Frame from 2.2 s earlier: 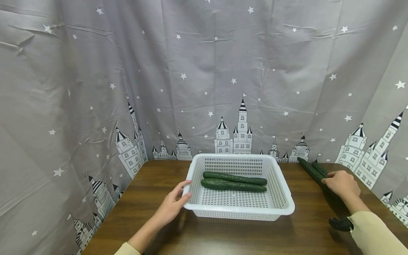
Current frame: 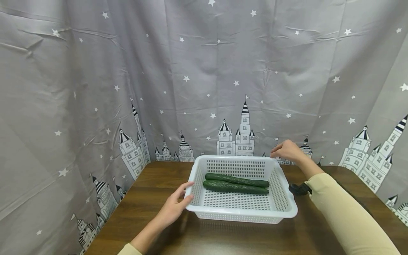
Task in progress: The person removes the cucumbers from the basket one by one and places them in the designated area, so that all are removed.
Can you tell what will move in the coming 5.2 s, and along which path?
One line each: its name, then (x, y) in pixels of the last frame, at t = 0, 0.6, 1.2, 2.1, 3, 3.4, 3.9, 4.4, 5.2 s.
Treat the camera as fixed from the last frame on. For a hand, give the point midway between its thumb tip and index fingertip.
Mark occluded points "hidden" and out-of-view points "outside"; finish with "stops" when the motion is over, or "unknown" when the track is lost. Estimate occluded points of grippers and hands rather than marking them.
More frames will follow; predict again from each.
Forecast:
right hand: (262, 154) (250, 156) (241, 160) (234, 171) (234, 179) stops

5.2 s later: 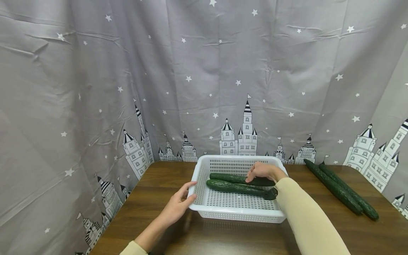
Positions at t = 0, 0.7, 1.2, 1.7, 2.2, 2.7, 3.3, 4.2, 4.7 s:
dark green cucumber: (242, 179) (242, 173) (239, 178) (239, 179) (239, 179) (239, 178) (240, 172) (247, 159) (254, 153)
right hand: (239, 180) (239, 175) (236, 179) (235, 179) (235, 180) (234, 178) (235, 173) (242, 159) (249, 155)

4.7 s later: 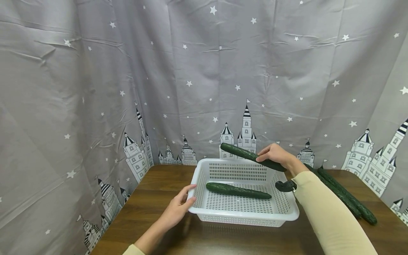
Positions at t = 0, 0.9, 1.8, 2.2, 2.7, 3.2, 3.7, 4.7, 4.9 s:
dark green cucumber: (253, 157) (271, 155) (290, 160) (297, 164) (304, 170) (309, 177) (314, 182) (318, 186) (318, 186)
right hand: (248, 158) (265, 156) (282, 160) (289, 165) (296, 173) (300, 180) (306, 186) (313, 187) (313, 188)

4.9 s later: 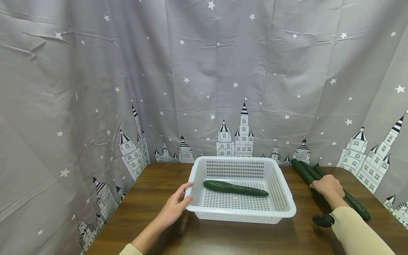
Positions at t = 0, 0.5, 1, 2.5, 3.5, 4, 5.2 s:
right hand: (309, 186) (307, 185) (307, 181) (287, 165) (265, 159) (254, 158) (234, 168)

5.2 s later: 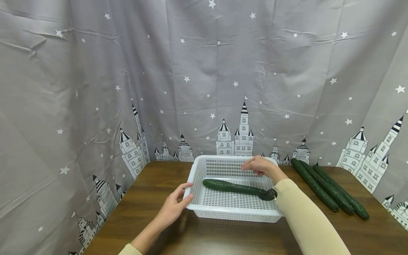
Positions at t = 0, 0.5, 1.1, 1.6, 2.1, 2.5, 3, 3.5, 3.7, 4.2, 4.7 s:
dark green cucumber: (235, 188) (235, 188) (235, 188) (235, 187) (236, 186) (237, 185) (237, 185) (238, 184) (238, 184) (238, 182) (237, 179)
right hand: (234, 167) (231, 173) (229, 182) (230, 187) (232, 186) (232, 184) (232, 185) (232, 185) (232, 184) (231, 182) (230, 180)

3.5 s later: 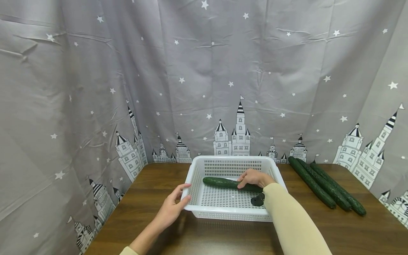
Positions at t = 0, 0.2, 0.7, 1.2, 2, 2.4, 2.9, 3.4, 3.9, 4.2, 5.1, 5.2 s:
dark green cucumber: (235, 184) (236, 184) (235, 182) (235, 179) (236, 171) (237, 166) (244, 160) (251, 155) (258, 152) (262, 151) (281, 155) (282, 155)
right hand: (230, 185) (230, 184) (229, 182) (228, 180) (230, 171) (231, 166) (237, 159) (243, 155) (250, 152) (255, 152) (271, 154) (272, 154)

